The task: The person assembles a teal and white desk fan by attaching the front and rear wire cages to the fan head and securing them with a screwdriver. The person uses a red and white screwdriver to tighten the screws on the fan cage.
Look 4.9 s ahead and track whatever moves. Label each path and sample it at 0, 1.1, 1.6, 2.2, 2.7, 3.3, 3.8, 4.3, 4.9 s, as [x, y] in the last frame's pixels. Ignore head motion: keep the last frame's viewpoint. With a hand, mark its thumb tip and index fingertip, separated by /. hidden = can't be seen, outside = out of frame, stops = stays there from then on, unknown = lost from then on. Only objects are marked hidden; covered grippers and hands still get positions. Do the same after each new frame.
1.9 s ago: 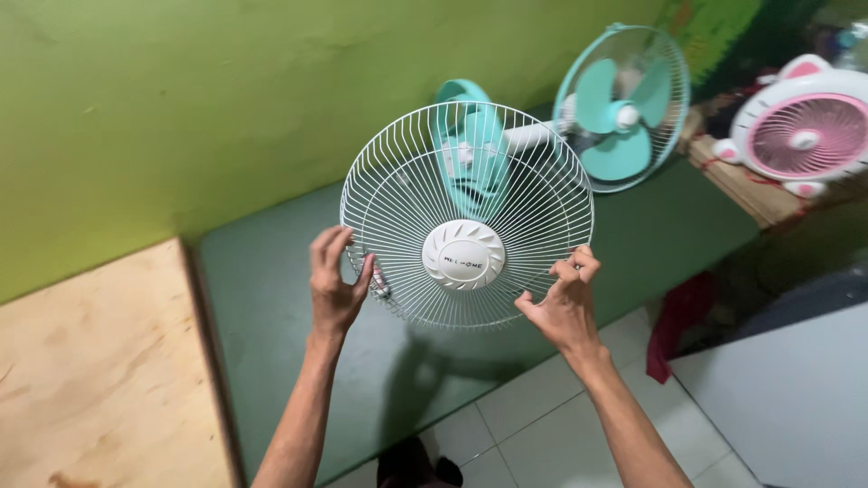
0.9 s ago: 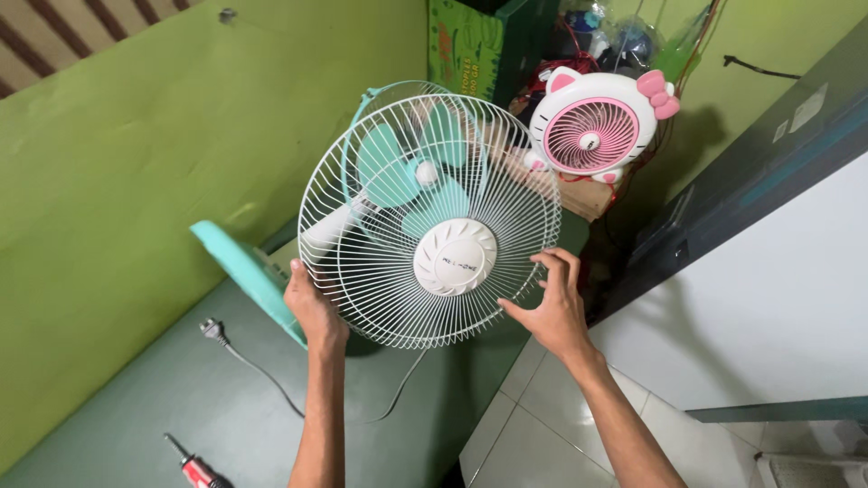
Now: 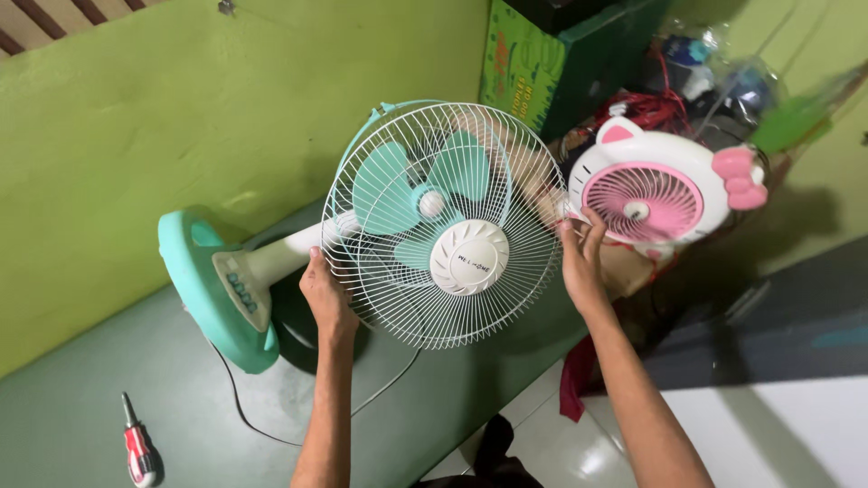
white wire front fan cage: [446, 226] [459, 180] [437, 187] [416, 201] stops
teal and white desk fan: [339, 228] [339, 228] [339, 228] [320, 220] [320, 219] [317, 218] [324, 211] stops
left hand: [314, 250]/[337, 266] [341, 271]/[341, 271] [374, 284]/[372, 279] [389, 280]/[390, 272] [393, 282]/[390, 273] [393, 282]/[387, 273] [393, 281]/[389, 275] [401, 281]/[392, 274] [407, 277]/[395, 270]
right hand: [568, 226]/[580, 210] [553, 121]/[530, 126] [523, 120]/[502, 125] [495, 118]/[483, 132] [493, 115]/[482, 130] [492, 117]/[484, 134] [495, 117]/[487, 133] [494, 114]/[487, 129] [490, 112]/[492, 114]

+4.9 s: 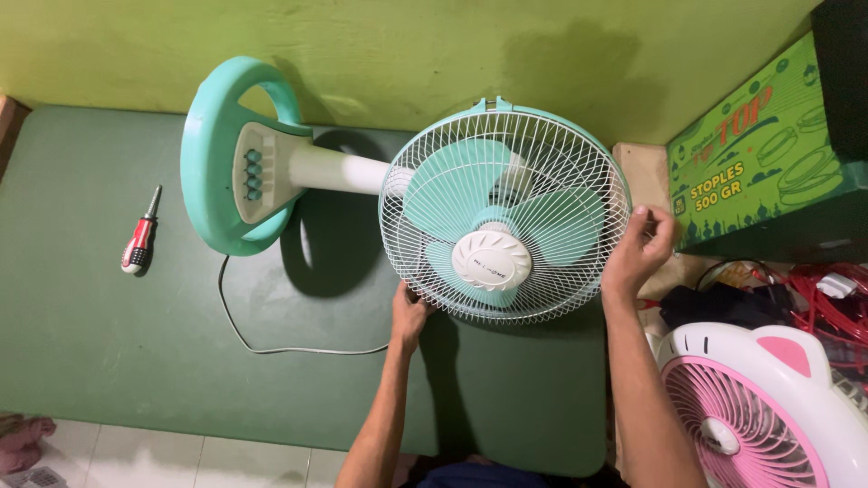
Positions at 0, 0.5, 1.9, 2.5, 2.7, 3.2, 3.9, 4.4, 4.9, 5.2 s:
white wire front fan cage: [505, 218] [499, 217] [506, 242] [507, 235] [508, 235] [508, 248] stops
teal and white desk fan: [389, 179] [387, 178] [391, 212] [390, 199] [392, 202] [409, 207] stops
red and white screwdriver: [142, 233] [142, 233] [142, 233] [142, 233] [142, 233] [142, 233] [142, 233] [128, 246] [136, 252] [112, 244]
left hand: [429, 292]/[424, 275] [419, 290]/[417, 274] [403, 215]/[389, 197] [402, 237]/[381, 219] [401, 243]/[381, 226] [328, 283]/[326, 272] [110, 329]/[102, 325] [128, 275]/[108, 262] [136, 271]/[127, 269] [105, 272]/[105, 262]
right hand: [639, 209]/[639, 211] [629, 205]/[631, 192] [611, 206]/[627, 195] [615, 214]/[636, 201] [615, 211]/[641, 200] [308, 303]/[300, 299] [203, 334]/[208, 291] [208, 356]/[208, 291] [213, 352]/[209, 288] [206, 334]/[217, 284]

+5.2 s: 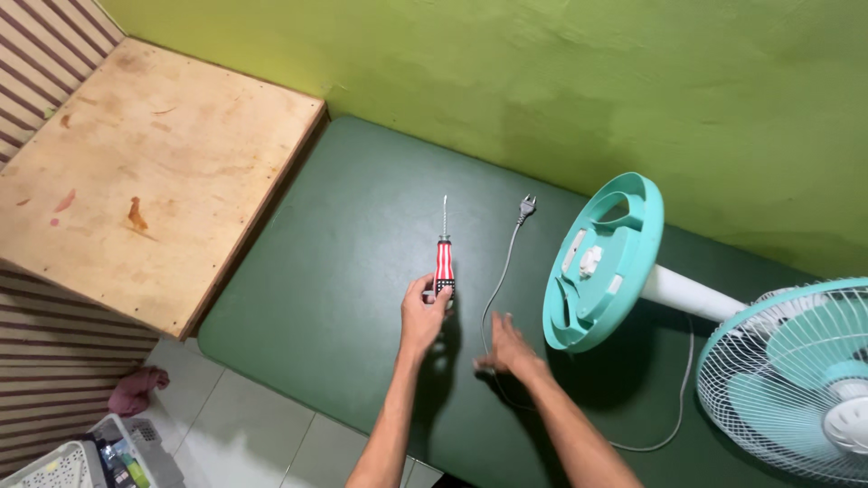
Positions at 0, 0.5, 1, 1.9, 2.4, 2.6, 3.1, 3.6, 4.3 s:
white wire front fan cage: [800, 385] [800, 385] [800, 385] [831, 374] [822, 388] [815, 396] [807, 412] [815, 409] [813, 408]
teal and white desk fan: [730, 309] [730, 309] [730, 309] [721, 300] [713, 306] [707, 314] [698, 323] [709, 323] [708, 322]
red and white screwdriver: [443, 258] [561, 250] [835, 310] outside outside outside outside outside outside
left hand: [448, 288]/[439, 275] [568, 296]/[556, 272] [854, 376]/[830, 344] outside outside outside outside outside outside
right hand: [478, 359]/[493, 313] [579, 288]/[580, 289] outside/[840, 299] outside outside outside outside outside outside

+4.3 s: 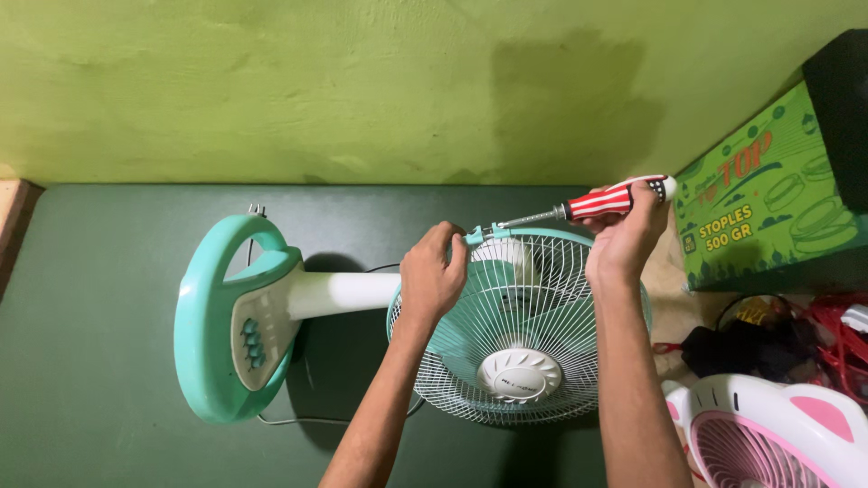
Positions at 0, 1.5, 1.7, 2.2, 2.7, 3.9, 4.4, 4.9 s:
right hand: [644, 184]/[636, 181] [662, 191]/[661, 168] [653, 184]/[661, 170] [662, 191]/[658, 166] [653, 180]/[659, 165] [651, 184]/[654, 168] [656, 190]/[658, 166] [653, 191]/[654, 168]

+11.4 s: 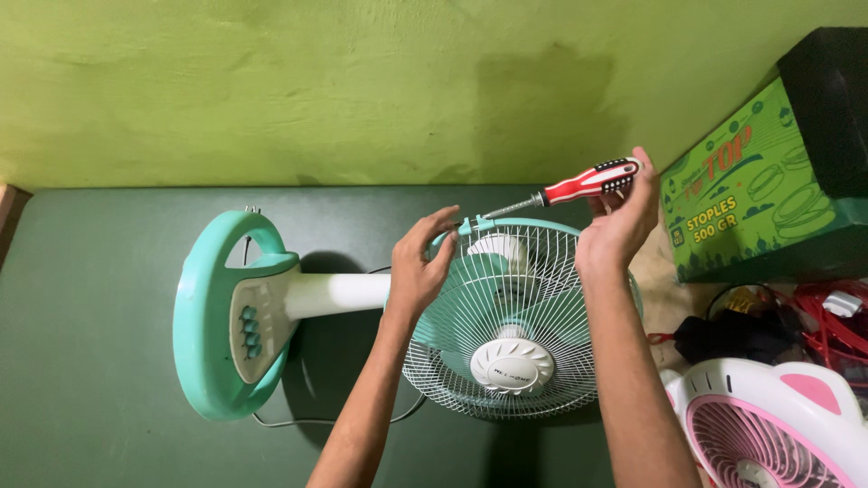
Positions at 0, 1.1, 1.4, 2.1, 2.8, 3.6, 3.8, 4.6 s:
white wire front fan cage: [511, 320] [511, 321] [510, 321] [511, 320] [512, 320] [512, 327] [510, 326] [495, 326]
left hand: [454, 234]/[455, 211] [452, 236]/[456, 220] [452, 236]/[456, 220] [452, 237]/[458, 219] [451, 237]/[457, 219] [453, 236]/[455, 222] [454, 238]/[453, 225] [446, 242]/[445, 230]
right hand: [641, 170]/[637, 153] [631, 176]/[637, 154] [634, 173]/[636, 155] [631, 167]/[635, 158] [632, 171]/[638, 162] [639, 179]/[635, 159] [631, 170]/[634, 157] [622, 179]/[623, 163]

